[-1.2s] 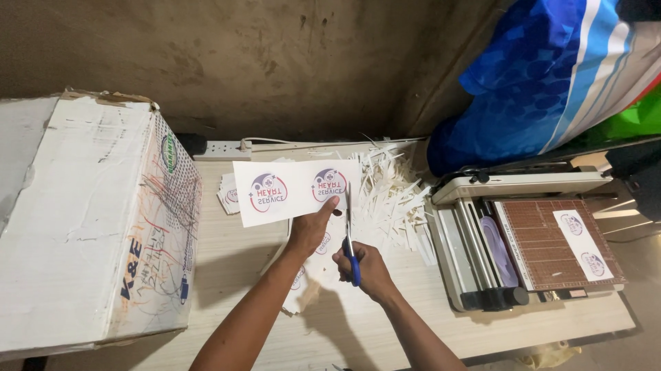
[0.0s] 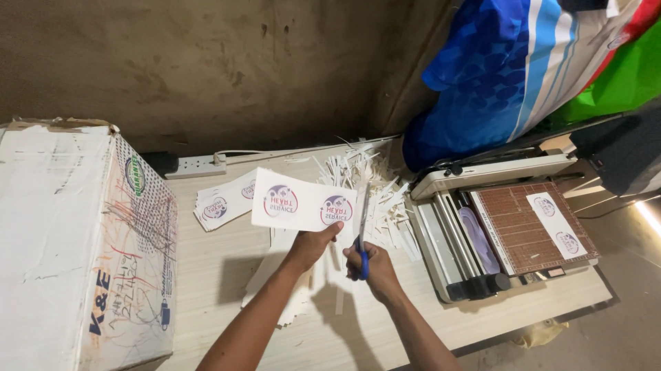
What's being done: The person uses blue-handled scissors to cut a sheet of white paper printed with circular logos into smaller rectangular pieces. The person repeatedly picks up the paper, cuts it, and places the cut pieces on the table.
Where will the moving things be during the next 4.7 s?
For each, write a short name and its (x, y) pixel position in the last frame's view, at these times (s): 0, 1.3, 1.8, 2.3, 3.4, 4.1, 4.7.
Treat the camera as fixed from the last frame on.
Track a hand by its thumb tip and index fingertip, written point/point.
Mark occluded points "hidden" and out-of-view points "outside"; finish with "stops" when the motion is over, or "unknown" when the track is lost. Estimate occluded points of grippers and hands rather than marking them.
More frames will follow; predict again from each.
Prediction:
blue-handled scissors: (360, 237) (334, 249) (334, 245) (335, 242) (345, 232) (350, 233) (356, 223)
white paper sheet with two circular logos: (305, 204) (300, 165) (301, 166) (306, 173) (322, 191) (328, 193) (334, 203)
left hand: (341, 223)/(341, 216) (310, 206)/(309, 197) (311, 206)/(311, 198) (315, 214)/(314, 209) (325, 231)/(322, 223) (330, 235)/(328, 226) (336, 245)/(333, 236)
right hand: (345, 250)/(348, 255) (319, 267)/(324, 268) (321, 262)/(328, 270) (320, 260)/(327, 266) (328, 245)/(329, 248) (330, 241)/(334, 249) (337, 230)/(338, 235)

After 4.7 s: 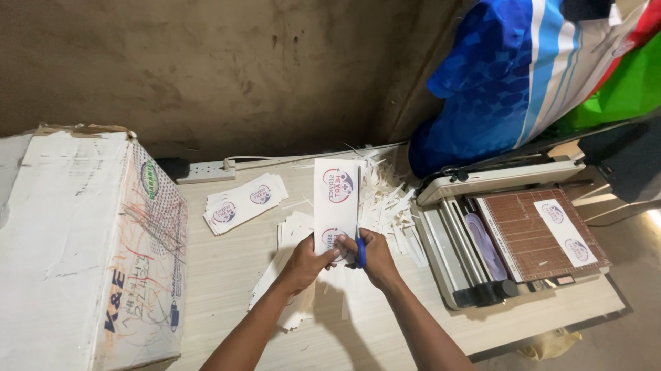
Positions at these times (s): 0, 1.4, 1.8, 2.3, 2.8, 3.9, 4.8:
blue-handled scissors: (358, 229) (357, 227) (337, 263) (336, 258) (342, 252) (366, 231) (332, 259)
white paper sheet with two circular logos: (337, 209) (298, 235) (278, 214) (282, 215) (293, 219) (325, 207) (298, 180)
left hand: (339, 251)/(336, 242) (332, 243)/(331, 239) (315, 217)/(310, 207) (319, 217)/(315, 209) (327, 226)/(326, 220) (327, 238)/(328, 229) (308, 216)/(303, 201)
right hand: (339, 236)/(341, 241) (339, 244)/(342, 246) (322, 284)/(326, 284) (323, 276)/(327, 282) (326, 268)/(332, 275) (347, 245)/(350, 248) (316, 276)/(322, 280)

